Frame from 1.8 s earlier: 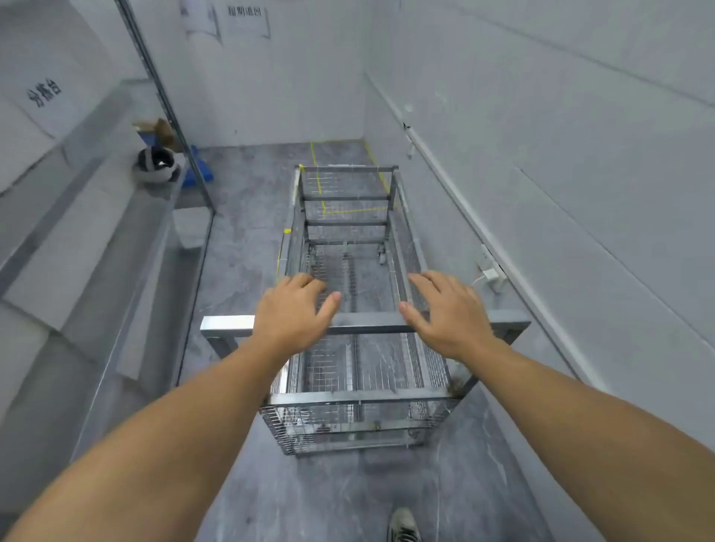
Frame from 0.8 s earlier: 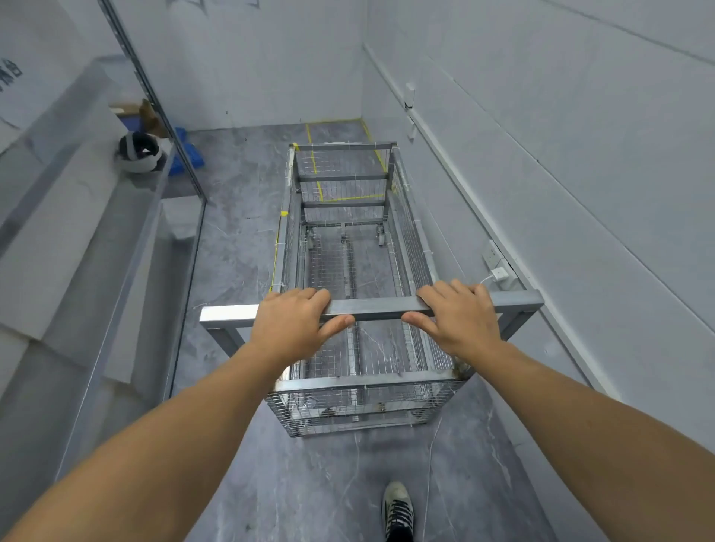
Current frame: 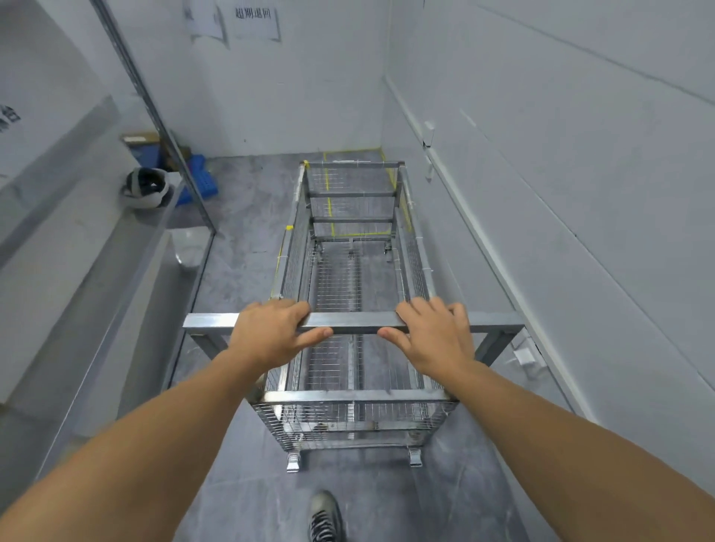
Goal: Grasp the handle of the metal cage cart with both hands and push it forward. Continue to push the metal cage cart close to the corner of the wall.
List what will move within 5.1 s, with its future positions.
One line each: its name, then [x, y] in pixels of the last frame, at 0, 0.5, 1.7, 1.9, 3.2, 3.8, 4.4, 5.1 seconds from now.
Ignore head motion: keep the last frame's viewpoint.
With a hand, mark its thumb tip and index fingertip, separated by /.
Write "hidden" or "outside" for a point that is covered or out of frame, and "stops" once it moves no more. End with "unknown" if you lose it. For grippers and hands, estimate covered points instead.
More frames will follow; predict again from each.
metal wire cage cart: [354, 312] [335, 231] [339, 127] [336, 118] [360, 77] [365, 66] stops
left hand: [331, 328]/[296, 324] [327, 238]/[300, 238] [332, 128]/[314, 132] [331, 117]/[316, 122] [357, 75]/[345, 80] [363, 64]/[351, 70] [369, 62]/[358, 67] [362, 61]/[350, 68]
right hand: [382, 324]/[401, 319] [367, 238]/[388, 240] [358, 130]/[371, 135] [356, 117]/[369, 125] [376, 77]/[385, 82] [381, 66]/[388, 72] [386, 58]/[393, 68] [378, 58]/[385, 68]

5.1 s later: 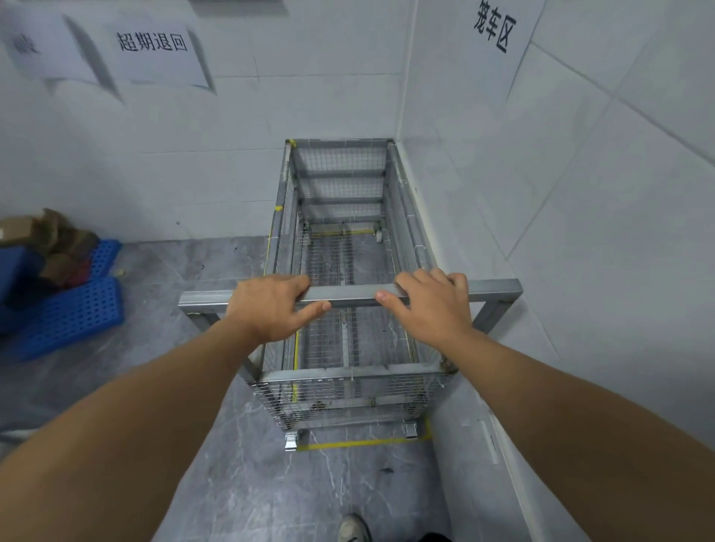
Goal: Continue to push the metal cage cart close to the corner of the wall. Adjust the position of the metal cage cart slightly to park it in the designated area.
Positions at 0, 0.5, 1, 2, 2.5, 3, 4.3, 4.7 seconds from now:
left hand: [329, 302]/[297, 298] [330, 301]/[299, 298] [340, 284]/[320, 290] [345, 282]/[323, 291] [348, 299]/[315, 294] [341, 303]/[309, 294] stops
right hand: [381, 290]/[401, 297] [382, 289]/[402, 296] [390, 288]/[408, 294] [395, 289]/[418, 292] [396, 291]/[422, 294] [397, 296]/[424, 291] [390, 296]/[409, 288] [389, 296]/[409, 288]

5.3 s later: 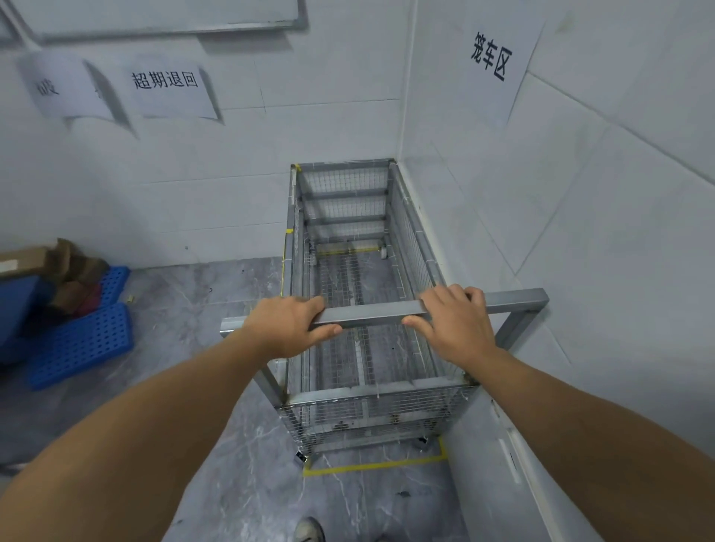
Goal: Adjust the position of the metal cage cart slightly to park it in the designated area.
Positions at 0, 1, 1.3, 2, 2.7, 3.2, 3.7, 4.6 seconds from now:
metal wire cage cart: [360, 312] [373, 310] [380, 309] [385, 307] [379, 306] [372, 309] [352, 295] [349, 297]
left hand: [339, 325]/[310, 318] [356, 325]/[322, 316] [356, 324]/[323, 316] [351, 323]/[312, 318] [345, 323]/[310, 317] [277, 301]/[272, 312] [279, 294]/[280, 297] [334, 320]/[315, 307]
right hand: [406, 314]/[423, 308] [452, 309]/[473, 306] [458, 308]/[477, 308] [462, 305]/[483, 303] [460, 306]/[480, 303] [411, 305]/[424, 301] [428, 290]/[434, 290] [414, 291]/[419, 296]

